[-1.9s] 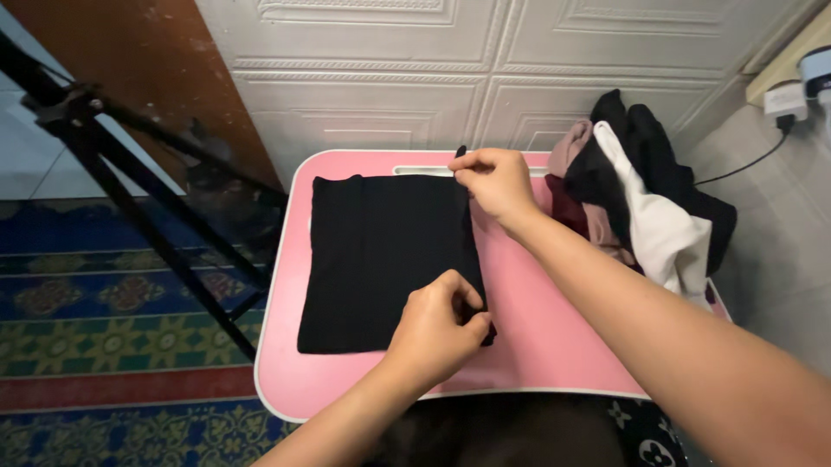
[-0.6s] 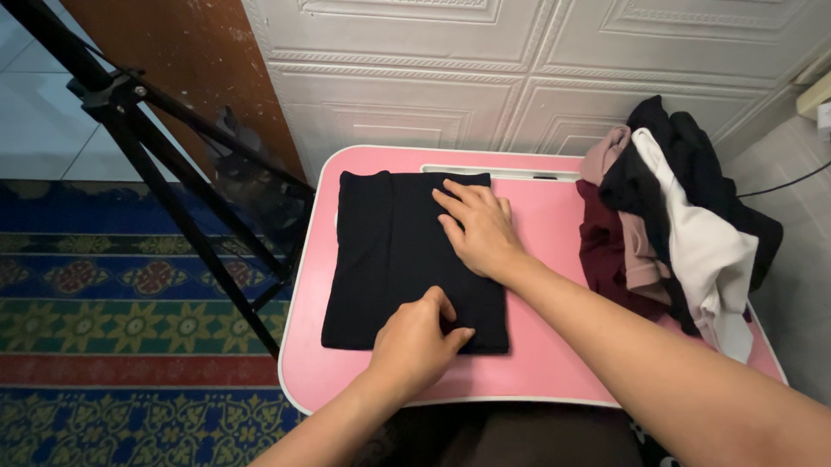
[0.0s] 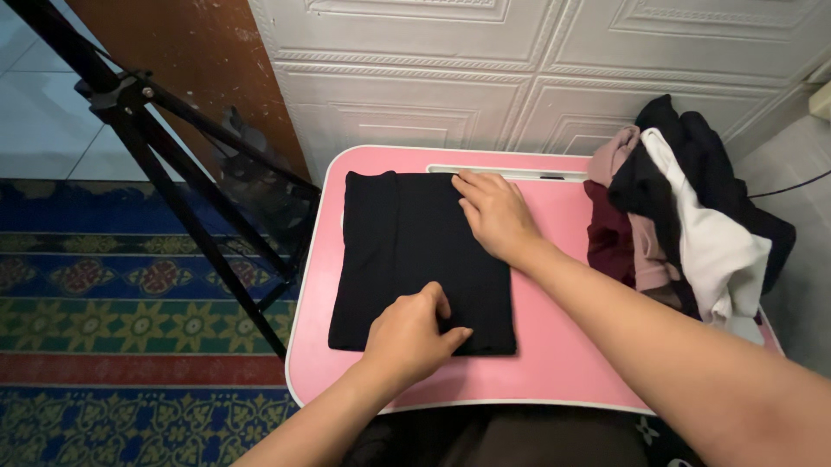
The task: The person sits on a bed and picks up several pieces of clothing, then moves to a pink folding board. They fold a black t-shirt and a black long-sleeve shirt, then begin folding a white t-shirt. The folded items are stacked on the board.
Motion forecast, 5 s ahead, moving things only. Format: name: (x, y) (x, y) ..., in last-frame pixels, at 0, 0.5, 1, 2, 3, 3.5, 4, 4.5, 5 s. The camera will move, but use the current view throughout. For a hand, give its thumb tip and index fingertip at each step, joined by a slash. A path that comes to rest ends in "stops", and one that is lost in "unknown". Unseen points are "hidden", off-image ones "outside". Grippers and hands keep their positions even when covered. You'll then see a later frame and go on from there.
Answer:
small black folded garment: (423, 259) (425, 268) (444, 312) (458, 331) (464, 263) (468, 268) (465, 266) (441, 256) (441, 256)
left hand: (465, 336)/(438, 319) (394, 278)/(382, 279) (370, 339)/(345, 343) (382, 381)/(357, 380) (453, 326)/(438, 312) (467, 338)/(450, 317) (442, 297)/(434, 294) (425, 264)/(419, 216) (426, 265)/(416, 216)
right hand: (464, 204)/(457, 181) (464, 211)/(456, 184) (414, 230)/(411, 218) (407, 232)/(395, 229) (461, 175)/(454, 170) (456, 184)/(449, 172) (459, 195)/(454, 173) (442, 241)/(441, 186) (441, 245)/(440, 193)

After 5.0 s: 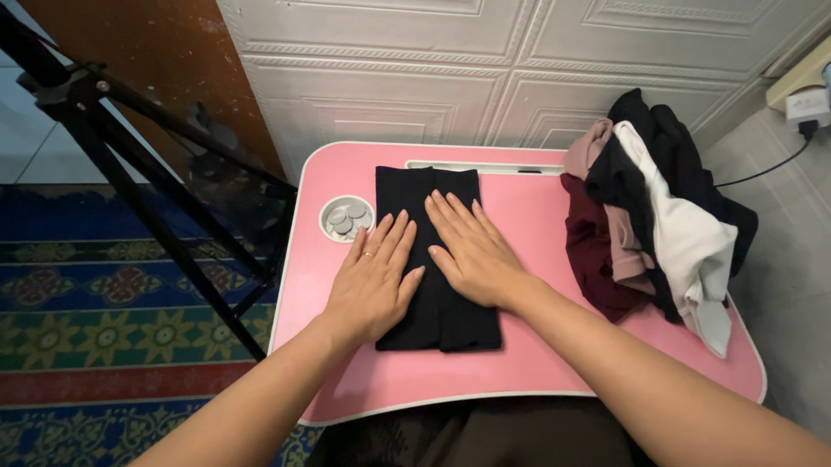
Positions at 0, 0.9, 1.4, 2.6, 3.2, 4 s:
small black folded garment: (434, 259) (443, 269) (440, 273) (442, 223) (436, 225) (432, 195)
left hand: (419, 273)/(409, 224) (384, 371)/(405, 334) (383, 358)/(398, 342) (397, 190)/(397, 184) (392, 198)/(383, 186) (427, 202)/(423, 159)
right hand: (433, 253)/(433, 201) (501, 379)/(496, 334) (508, 361)/(491, 338) (486, 194)/(482, 181) (477, 199)/(486, 183) (436, 203)/(442, 157)

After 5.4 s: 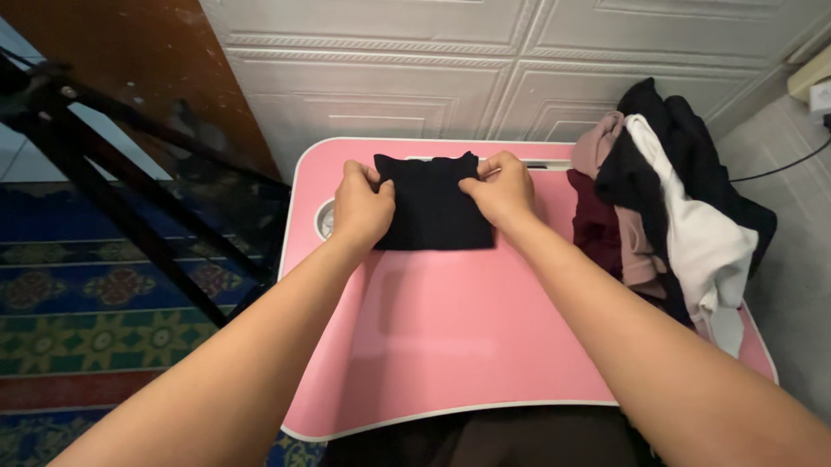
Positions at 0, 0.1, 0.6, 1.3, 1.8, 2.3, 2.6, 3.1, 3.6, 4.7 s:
small black folded garment: (428, 204) (430, 206) (396, 223) (384, 215) (353, 206) stops
larger black garment: (695, 150) (695, 150) (695, 150) (695, 150) (695, 150) (661, 146) (688, 120) (528, 231) (524, 230) (429, 306)
pile of white, pink, maroon and black clothes: (663, 221) (663, 221) (663, 221) (663, 221) (663, 221) (663, 221) (660, 245) (700, 241) stops
left hand: (390, 184)/(370, 177) (390, 184)/(368, 170) (351, 207)/(324, 184) (348, 206)/(323, 179) (531, 169)/(524, 151) (639, 201)/(634, 174) (613, 170)/(605, 164) (515, 141)/(556, 160) (507, 216)/(536, 235) (374, 255)/(358, 230)
right hand: (463, 185)/(484, 174) (464, 186)/(482, 175) (437, 206)/(452, 194) (423, 202)/(434, 185) (658, 133)/(661, 122) (682, 154)/(686, 163) (705, 83)/(685, 99) (580, 145)/(563, 163) (550, 118)/(543, 120) (508, 221)/(506, 197)

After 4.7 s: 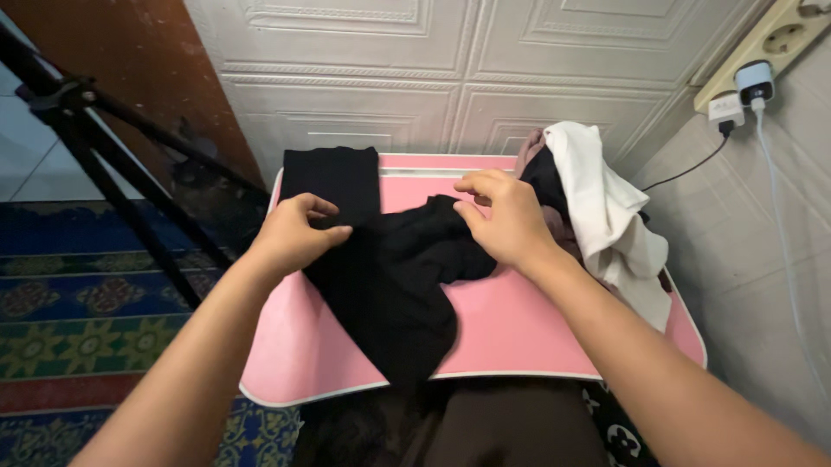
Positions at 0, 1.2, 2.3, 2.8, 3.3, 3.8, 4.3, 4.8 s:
larger black garment: (393, 279) (342, 261) (392, 286) (395, 296) (396, 309) (405, 301) (411, 287) (426, 264)
pile of white, pink, maroon and black clothes: (587, 214) (547, 180) (578, 205) stops
left hand: (345, 231)/(333, 209) (550, 225)/(501, 194) (331, 264)/(306, 230) (318, 254)/(312, 239) (321, 210)/(321, 221) (342, 240)/(309, 217) (346, 193)/(333, 202) (332, 162)/(327, 158)
right hand: (458, 200)/(457, 180) (545, 231)/(592, 156) (463, 232)/(477, 209) (460, 253)/(471, 242) (480, 286)/(480, 250) (455, 253)/(465, 234) (486, 207)/(497, 194) (528, 172)/(538, 161)

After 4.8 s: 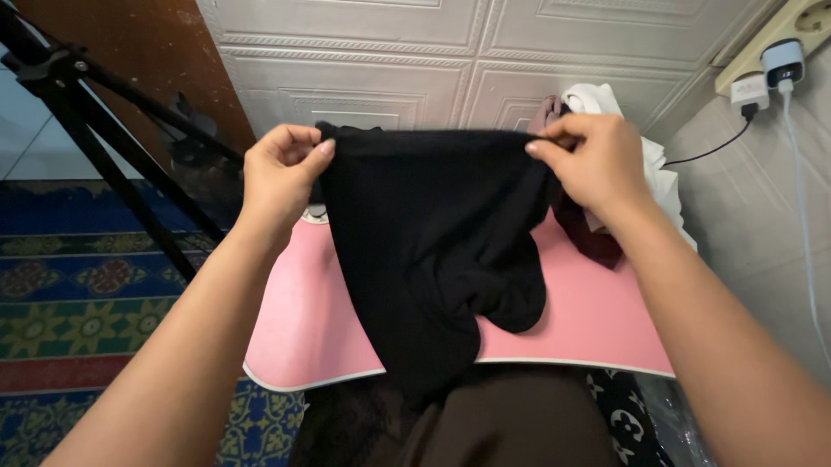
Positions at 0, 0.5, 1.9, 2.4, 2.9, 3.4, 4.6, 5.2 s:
larger black garment: (431, 246) (414, 262) (419, 279) (426, 287) (437, 275) (438, 277) (415, 269) (414, 301)
left hand: (332, 144)/(326, 140) (326, 226)/(303, 205) (333, 354)/(327, 335) (319, 319)/(312, 320) (341, 185)/(314, 165) (346, 167)/(331, 153) (307, 214)/(314, 194) (311, 293)/(318, 270)
right hand: (533, 148)/(544, 136) (487, 199)/(489, 186) (515, 293)/(528, 256) (525, 284)/(542, 259) (494, 172)/(486, 153) (479, 169)/(480, 162) (502, 201)/(495, 190) (509, 255)/(502, 242)

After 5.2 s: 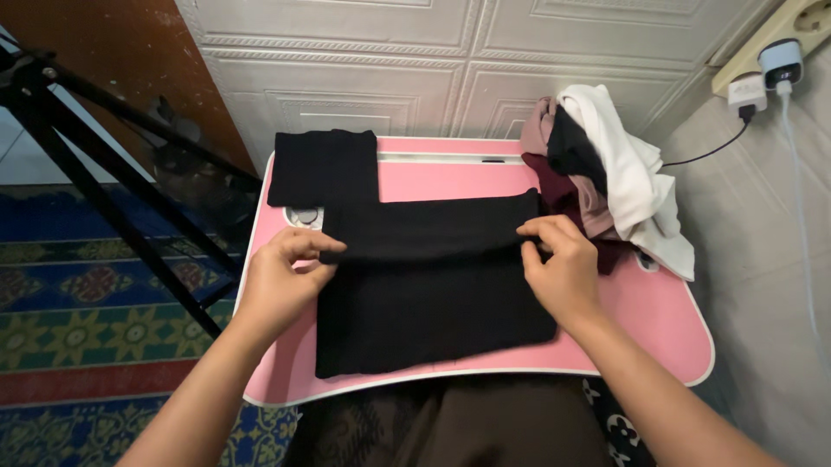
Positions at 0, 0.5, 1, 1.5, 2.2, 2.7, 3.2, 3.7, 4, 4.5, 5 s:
larger black garment: (431, 283) (431, 288) (422, 291) (403, 290) (413, 284) (413, 284) (409, 285) (404, 285) (407, 279) (407, 279) (430, 269)
left hand: (332, 268)/(340, 246) (315, 286)/(337, 266) (336, 244)/(303, 222) (310, 232)/(292, 216) (332, 243)/(337, 219) (328, 244)/(333, 219) (322, 248)/(327, 222) (317, 249)/(322, 221) (320, 251)/(319, 219) (321, 262)/(298, 232) (367, 412)/(351, 355)
right hand: (528, 241)/(522, 228) (524, 265)/(519, 257) (491, 255)/(493, 222) (474, 262)/(487, 225) (526, 215)/(523, 200) (522, 230)/(534, 208) (518, 234)/(541, 229) (544, 237)/(558, 221) (493, 239)/(502, 199) (480, 264)/(487, 239) (453, 400)/(458, 345)

